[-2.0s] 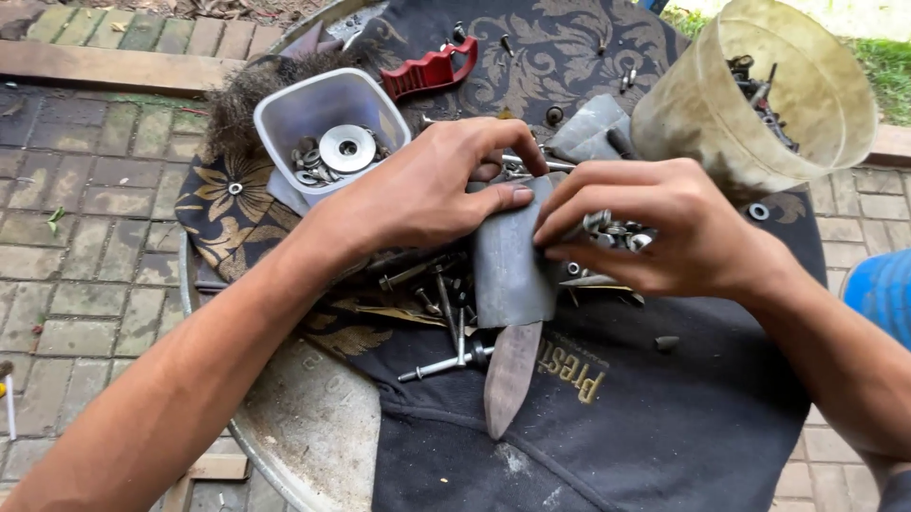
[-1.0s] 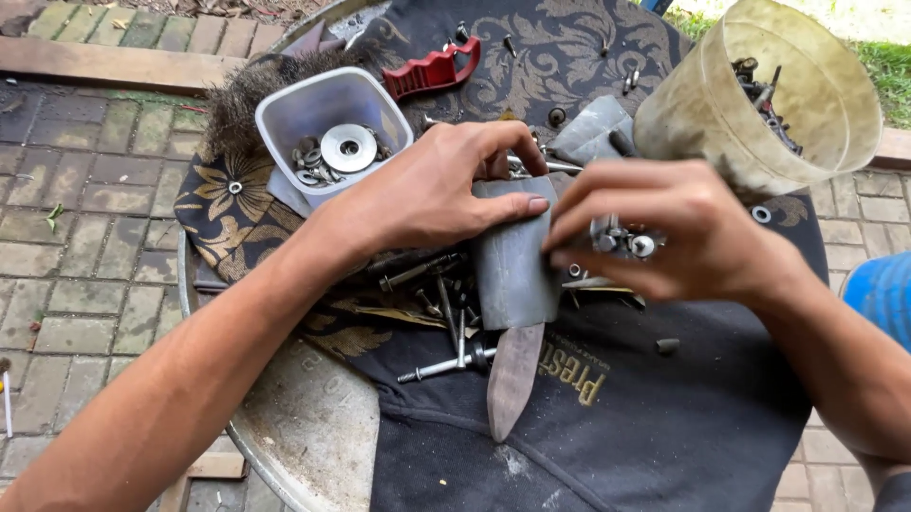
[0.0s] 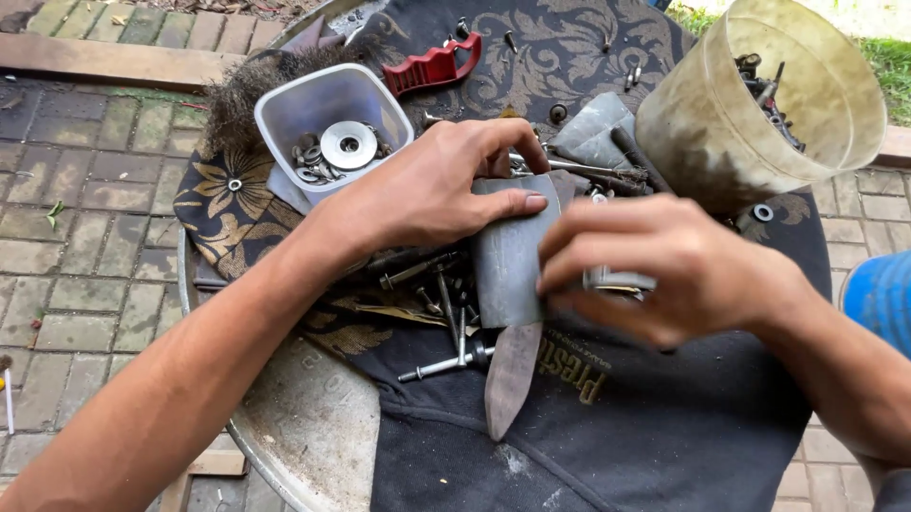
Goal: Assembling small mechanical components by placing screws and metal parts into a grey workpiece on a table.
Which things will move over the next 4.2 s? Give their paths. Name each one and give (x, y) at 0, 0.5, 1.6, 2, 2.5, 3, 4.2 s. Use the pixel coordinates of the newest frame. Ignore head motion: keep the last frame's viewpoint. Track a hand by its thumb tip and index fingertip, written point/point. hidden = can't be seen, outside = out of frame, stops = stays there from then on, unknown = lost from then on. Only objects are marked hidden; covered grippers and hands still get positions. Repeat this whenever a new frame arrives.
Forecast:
curved grey sleeve workpiece: (512, 255) (517, 253) (515, 252) (508, 249) (517, 253) (519, 253) (533, 254)
long bolt with dark washer: (581, 282) (587, 221) (586, 213) (573, 262) (620, 165) (623, 159) (609, 123)
left hand: (544, 203)/(539, 175) (544, 204)/(543, 173) (541, 202)/(542, 173) (536, 199)/(535, 169) (540, 204)/(542, 174) (542, 205)/(541, 175) (577, 197)/(573, 150)
right hand: (554, 300)/(546, 290) (557, 232)/(554, 222) (552, 232)/(551, 219) (540, 274)/(537, 264) (575, 180)/(581, 164) (582, 188)/(592, 177) (603, 137)/(633, 98)

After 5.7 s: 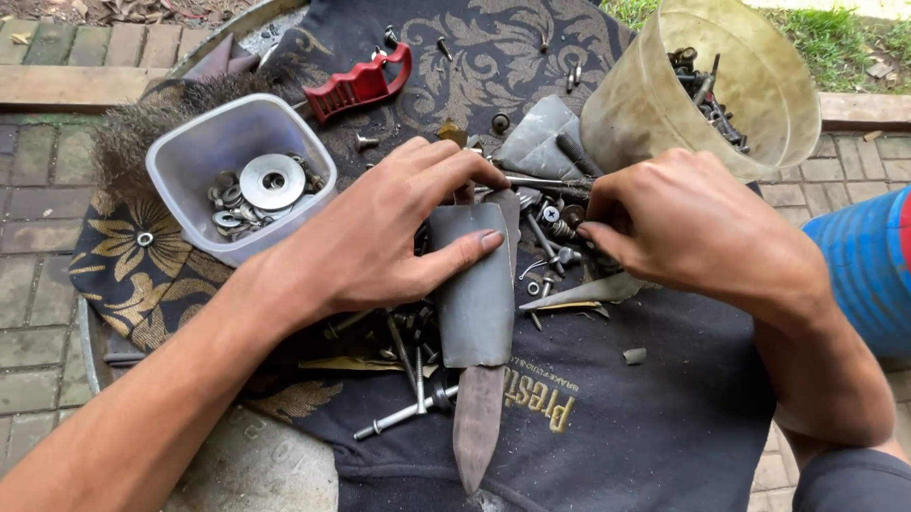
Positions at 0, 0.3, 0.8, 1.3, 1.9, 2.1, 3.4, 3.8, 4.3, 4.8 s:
right hand: (582, 233)/(596, 228) (592, 235)/(607, 236) (590, 232)/(606, 228) (600, 205)/(618, 211) (613, 222)/(626, 234) (587, 224)/(587, 205) (507, 288)/(481, 283) (491, 302)/(477, 283) (506, 348)/(483, 335) (502, 369)/(472, 358)

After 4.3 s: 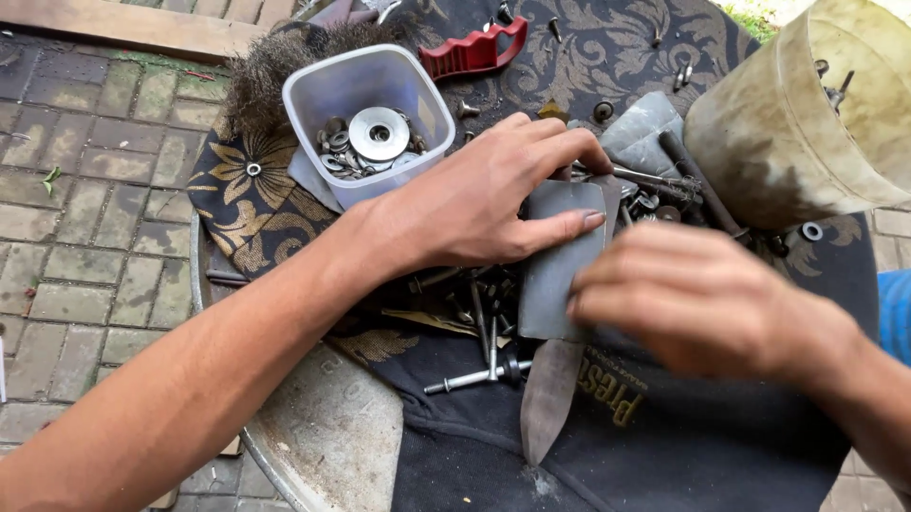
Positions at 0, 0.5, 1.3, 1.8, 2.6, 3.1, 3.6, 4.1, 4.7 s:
curved grey sleeve workpiece: (558, 263) (557, 258) (579, 267) (569, 268) (553, 251) (563, 258) (576, 255) (573, 271) (558, 257)
left hand: (597, 222)/(601, 178) (594, 216)/(599, 176) (623, 221)/(633, 170) (621, 227)/(629, 175) (590, 218)/(589, 176) (595, 228)/(587, 172) (616, 178)/(582, 176) (623, 243)/(597, 200) (594, 217)/(585, 185)
right hand: (618, 323)/(583, 310) (608, 343)/(565, 332) (641, 297)/(598, 291) (621, 317)/(635, 316) (595, 297)/(593, 310) (668, 147)/(660, 123) (644, 133)/(646, 107) (678, 135)/(679, 137) (617, 246)/(600, 240)

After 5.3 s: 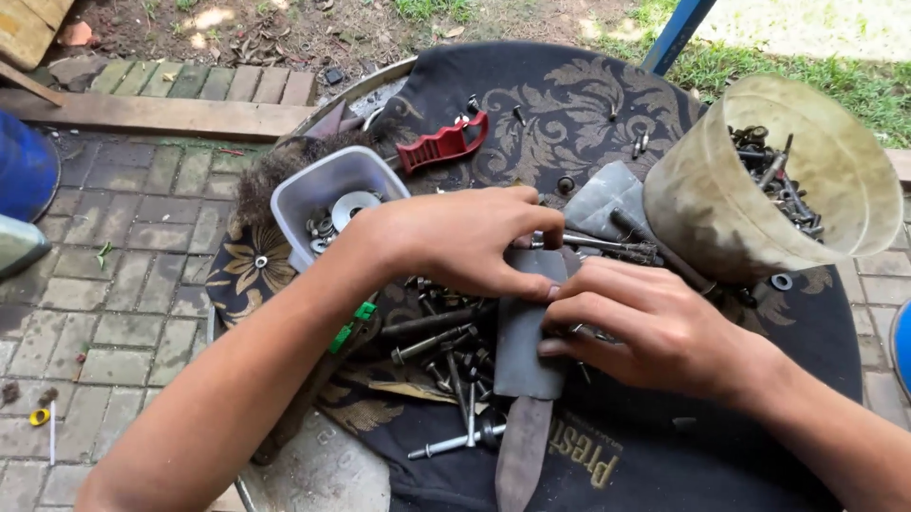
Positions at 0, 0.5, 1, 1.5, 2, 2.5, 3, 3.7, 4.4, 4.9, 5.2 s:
small silver screw: (576, 329) (567, 334) (566, 334) (565, 331) (563, 336) (560, 342) (559, 340) (569, 291) (574, 291) stops
left hand: (549, 294)/(549, 256) (558, 300)/(540, 256) (562, 300)/(544, 260) (571, 278)/(544, 232) (558, 295)/(551, 248) (576, 293)/(573, 269) (548, 299)/(565, 267) (537, 300)/(552, 239) (534, 299)/(549, 247) (546, 304)/(548, 258) (553, 301)/(554, 252)
right hand: (544, 348)/(555, 320) (545, 340)/(564, 325) (558, 338)/(558, 323) (555, 336)/(562, 324) (551, 342)/(556, 326) (550, 344)/(554, 333) (549, 346)/(550, 331) (562, 301)/(567, 282) (567, 303)/(573, 287) stops

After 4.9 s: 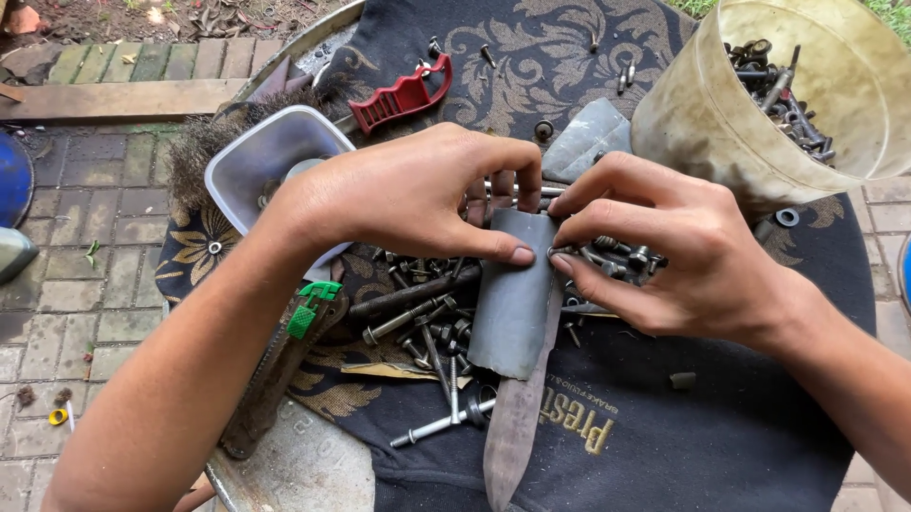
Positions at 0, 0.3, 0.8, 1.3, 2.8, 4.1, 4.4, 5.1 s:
curved grey sleeve workpiece: (511, 296) (511, 293) (529, 307) (529, 300) (527, 296) (520, 300) stops
small silver screw: (559, 250) (559, 247) (578, 233) (577, 230) (579, 230) (546, 304) (546, 307) (559, 259)
left hand: (527, 263)/(526, 212) (533, 259)/(532, 205) (562, 260)/(553, 229) (560, 252)/(562, 226) (561, 232)/(550, 226) (555, 234)/(542, 223) (558, 233)/(544, 221) (551, 226)/(533, 221)
right hand: (553, 260)/(560, 242) (553, 257)/(556, 239) (569, 235)/(573, 227) (568, 231)/(578, 226) (578, 234)/(572, 220) (531, 310)/(541, 292) (529, 305)/(541, 285) (543, 267)/(548, 246)

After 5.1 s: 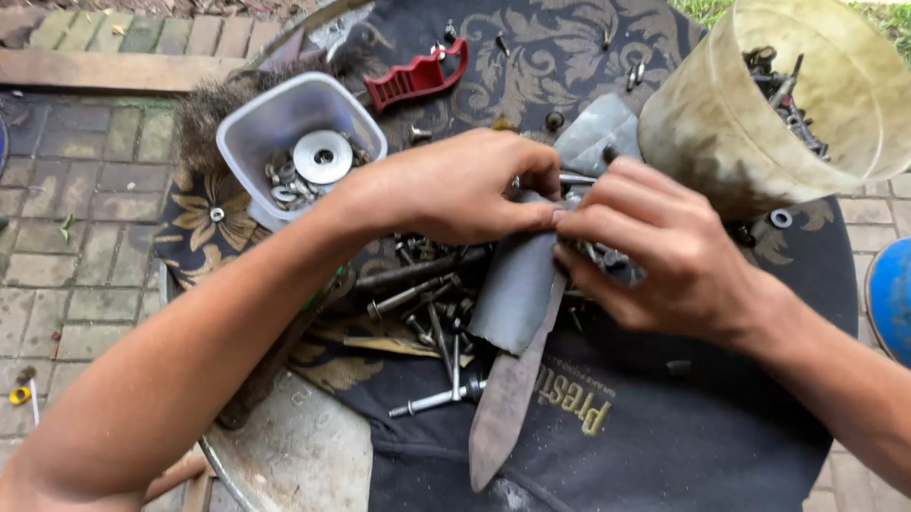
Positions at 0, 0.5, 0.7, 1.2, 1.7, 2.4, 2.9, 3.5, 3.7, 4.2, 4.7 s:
curved grey sleeve workpiece: (517, 280) (518, 283) (521, 278) (515, 278) (513, 283) (515, 274) (512, 281) (506, 278) (508, 275) (503, 269) (504, 266)
small silver screw: (567, 240) hidden hidden hidden hidden hidden hidden (562, 244) (563, 240) (553, 263) (540, 267)
left hand: (556, 212)/(538, 207) (560, 220)/(542, 205) (564, 220)/(542, 207) (562, 219)/(544, 205) (549, 215)/(542, 205) (556, 214)/(543, 203) (550, 223)/(534, 208) (554, 223)/(533, 212) (544, 221)/(534, 210) (538, 213)/(532, 209) (534, 212)/(537, 202)
right hand: (550, 248)/(558, 227) (540, 275)/(541, 265) (524, 345)/(521, 335) (533, 318)/(525, 307) (559, 255)/(547, 250) (565, 328)/(525, 312) (565, 249)/(562, 243) (552, 255)/(549, 236) (553, 251)/(557, 234) (543, 268)/(554, 257) (532, 266)/(547, 253)

